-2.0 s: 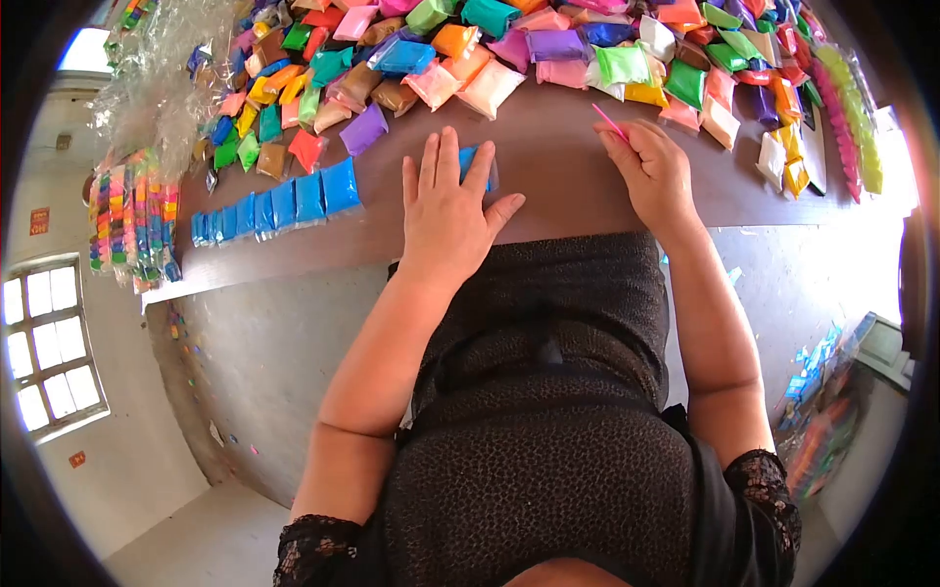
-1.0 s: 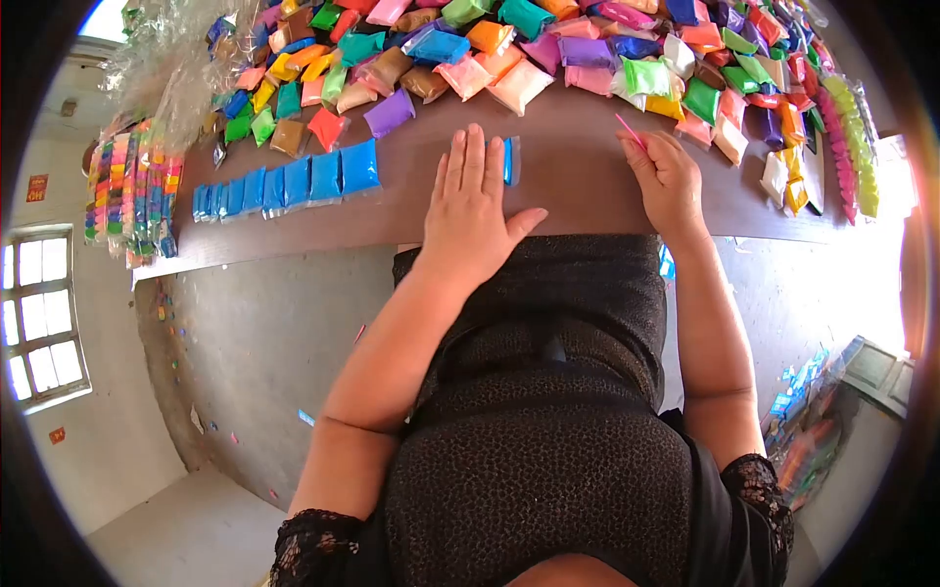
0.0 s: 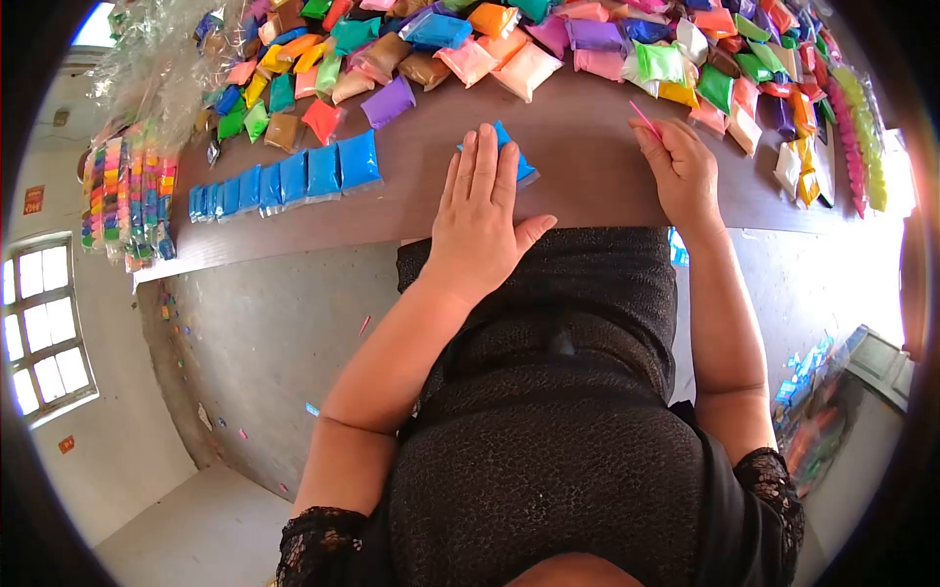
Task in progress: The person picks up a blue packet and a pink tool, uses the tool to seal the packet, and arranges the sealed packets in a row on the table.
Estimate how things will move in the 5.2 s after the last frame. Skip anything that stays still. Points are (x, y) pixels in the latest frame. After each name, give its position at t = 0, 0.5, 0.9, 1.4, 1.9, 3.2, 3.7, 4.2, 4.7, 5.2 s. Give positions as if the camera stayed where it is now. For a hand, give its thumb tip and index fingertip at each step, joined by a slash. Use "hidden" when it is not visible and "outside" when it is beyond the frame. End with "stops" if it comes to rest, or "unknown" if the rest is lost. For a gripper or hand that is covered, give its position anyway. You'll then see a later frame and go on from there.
blue clay packet: (496, 158) (497, 161) (495, 166) (491, 164) (481, 231) (484, 184) stops
pink plastic tool: (646, 120) (646, 121) (643, 121) (644, 118) (641, 122) (611, 151) (631, 132) stops
left hand: (544, 211)/(511, 144) (532, 212)/(512, 153) (540, 225)/(516, 150) (541, 222)/(500, 140) (502, 246)/(485, 198) (520, 206)/(506, 149) (524, 241)/(492, 150) (425, 188)/(401, 141) (507, 248)/(475, 181) (529, 256)/(495, 172)
right hand: (641, 133)/(640, 125) (641, 131)/(645, 128) (641, 134)/(643, 129) (643, 131)/(646, 125) (638, 136)/(642, 125) (630, 170)/(630, 158) (649, 148)/(650, 140) stops

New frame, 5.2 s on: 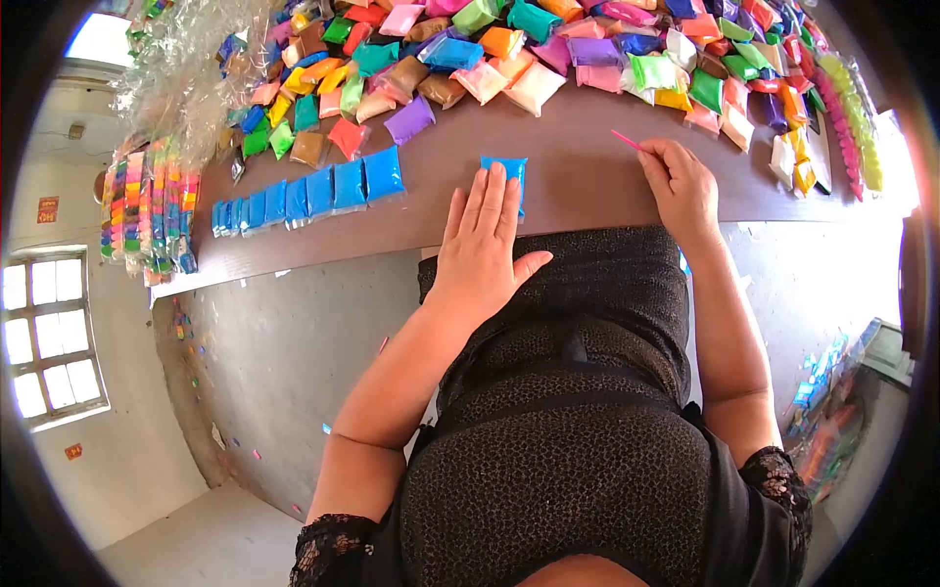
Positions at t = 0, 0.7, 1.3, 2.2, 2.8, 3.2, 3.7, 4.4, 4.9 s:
blue clay packet: (502, 188) (517, 210) (550, 233) (520, 241) (523, 245) (534, 256) (542, 261) (504, 181) (502, 183)
pink plastic tool: (629, 142) (659, 141) (585, 186) (579, 233) (553, 303) (578, 237) (578, 215) (635, 129) (634, 137)
left hand: (544, 257)/(510, 178) (503, 216)/(506, 185) (513, 219)/(544, 217) (506, 222)/(531, 225) (522, 229)/(538, 218) (562, 273)/(551, 238) (566, 275)/(563, 243) (540, 235)/(513, 161) (549, 240)/(517, 164)
right hand: (647, 156)/(648, 149) (649, 152)/(643, 145) (579, 208)/(572, 217) (591, 249)/(592, 238) (582, 301)/(582, 288) (606, 252)/(611, 239) (601, 236)/(608, 230) (655, 144)/(659, 139) (652, 148)/(657, 145)

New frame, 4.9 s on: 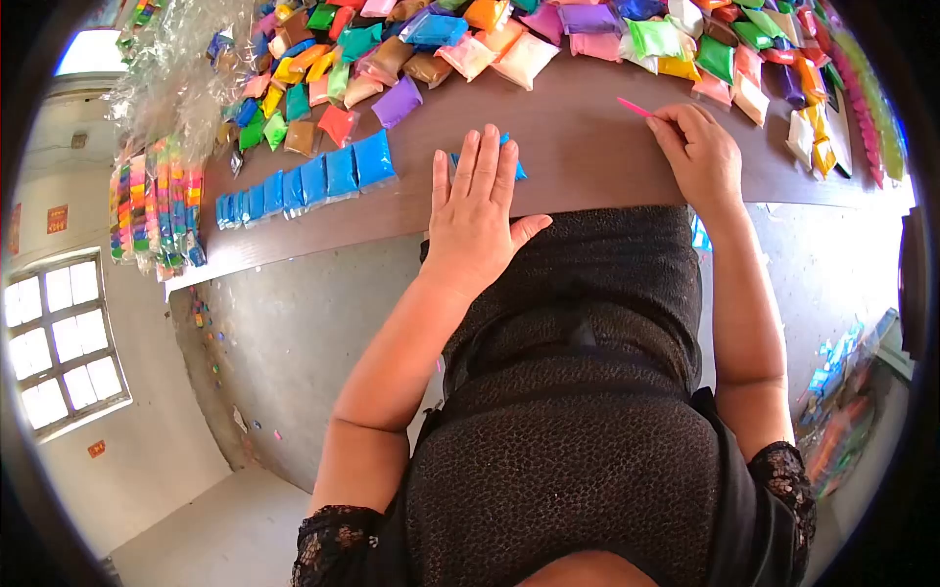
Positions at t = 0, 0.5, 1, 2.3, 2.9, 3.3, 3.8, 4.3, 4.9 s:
blue clay packet: (492, 163) (494, 166) (489, 197) (528, 254) (552, 250) (542, 244) (559, 232) (574, 228) (573, 229)
pink plastic tool: (636, 109) (636, 109) (661, 106) (565, 244) (621, 207) (625, 172) (613, 182) (607, 188) (606, 183)
left hand: (545, 221)/(506, 143) (529, 198)/(485, 126) (507, 202)/(490, 167) (533, 241)/(528, 247) (579, 265)/(563, 232) (535, 208)/(553, 205) (561, 227)/(559, 199) (566, 252)/(544, 210) (563, 258)/(559, 283)
right hand: (656, 121)/(662, 117) (657, 121)/(661, 117) (678, 127)/(677, 127) (589, 275)/(595, 254) (606, 231)/(597, 222) (615, 196)/(598, 214) (599, 206)/(587, 213) (597, 227)/(585, 214) (596, 213)/(584, 209)

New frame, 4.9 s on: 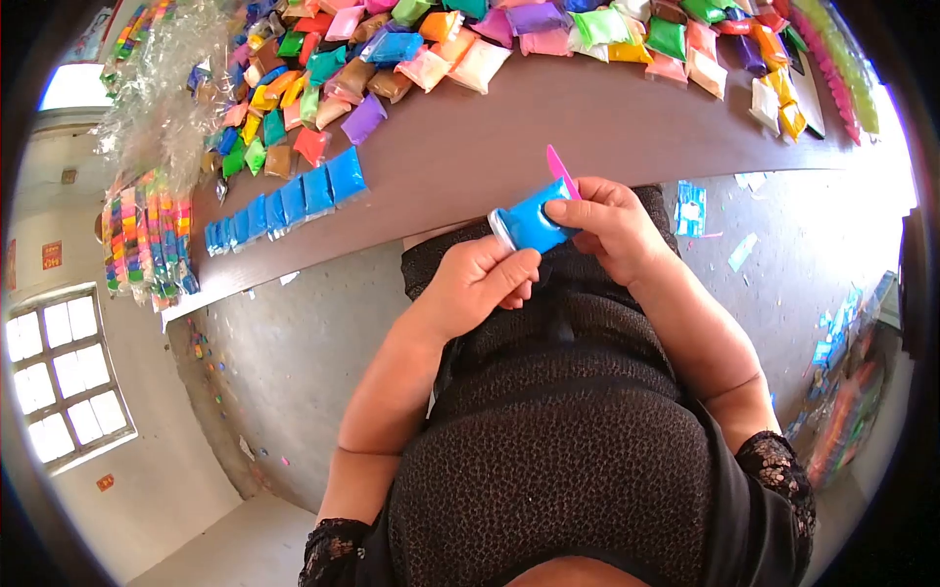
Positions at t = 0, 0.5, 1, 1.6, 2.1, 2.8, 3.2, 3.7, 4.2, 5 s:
blue clay packet: (535, 220) (466, 169) (477, 165) (466, 163) (466, 163) (471, 169) (448, 205) (486, 232) (352, 166) (373, 163)
pink plastic tool: (561, 172) (615, 91) (624, 98) (631, 98) (629, 98) (626, 98) (623, 103) (503, 184) (557, 92) (605, 101)
left hand: (524, 248)/(526, 274) (444, 213)/(421, 202) (530, 222)/(480, 142) (526, 217)/(468, 139) (515, 204)/(445, 130) (516, 221)/(477, 146) (449, 216)/(432, 181) (450, 225)/(477, 205) (385, 178)/(341, 148) (413, 183)/(351, 144)
right hand: (554, 201)/(543, 199) (622, 106)/(625, 101) (624, 109)/(625, 103) (627, 113)/(626, 105) (627, 111)/(627, 103) (627, 111)/(630, 105) (598, 123)/(596, 111) (495, 215)/(498, 209) (565, 110)/(564, 108) (613, 111)/(613, 103)

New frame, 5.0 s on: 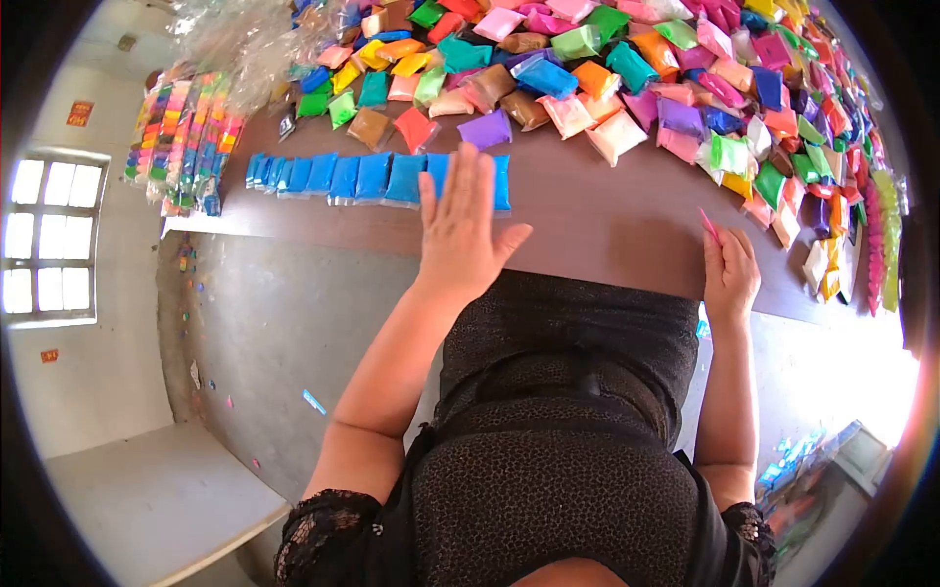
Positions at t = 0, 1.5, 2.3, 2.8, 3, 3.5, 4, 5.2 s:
pink plastic tool: (709, 225) (707, 228) (705, 232) (674, 271) (675, 285) (645, 286) (636, 273) (619, 289)
blue clay packet: (545, 76) (545, 76) (562, 53) (621, 302) (615, 308) (584, 316) (575, 308) (594, 334)
right hand: (713, 237)/(714, 229) (706, 232)/(709, 224) (705, 235)/(705, 225) (661, 302)/(647, 285) (646, 313)/(641, 298) (623, 311)/(617, 311) (623, 290)/(614, 298) (614, 309)/(605, 304)

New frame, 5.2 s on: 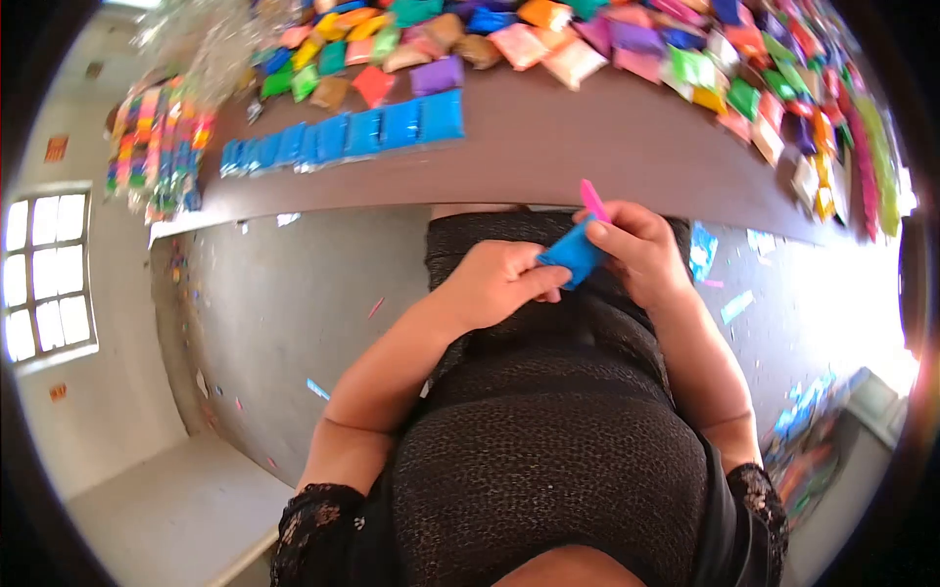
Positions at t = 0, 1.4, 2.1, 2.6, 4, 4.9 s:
pink plastic tool: (593, 203) (516, 190) (643, 139) (640, 139) (504, 160) (652, 92)
blue clay packet: (574, 255) (519, 155) (516, 156) (520, 158) (529, 151) (530, 162)
left hand: (562, 279)/(556, 285) (498, 145)/(495, 167) (527, 202)/(523, 160) (562, 200)/(523, 122) (524, 198)/(521, 178) (540, 194)/(534, 137)
right hand: (590, 223)/(581, 221) (528, 198)/(542, 186) (633, 148)/(642, 142) (632, 148)/(640, 140) (526, 156)/(532, 155) (655, 108)/(652, 104)

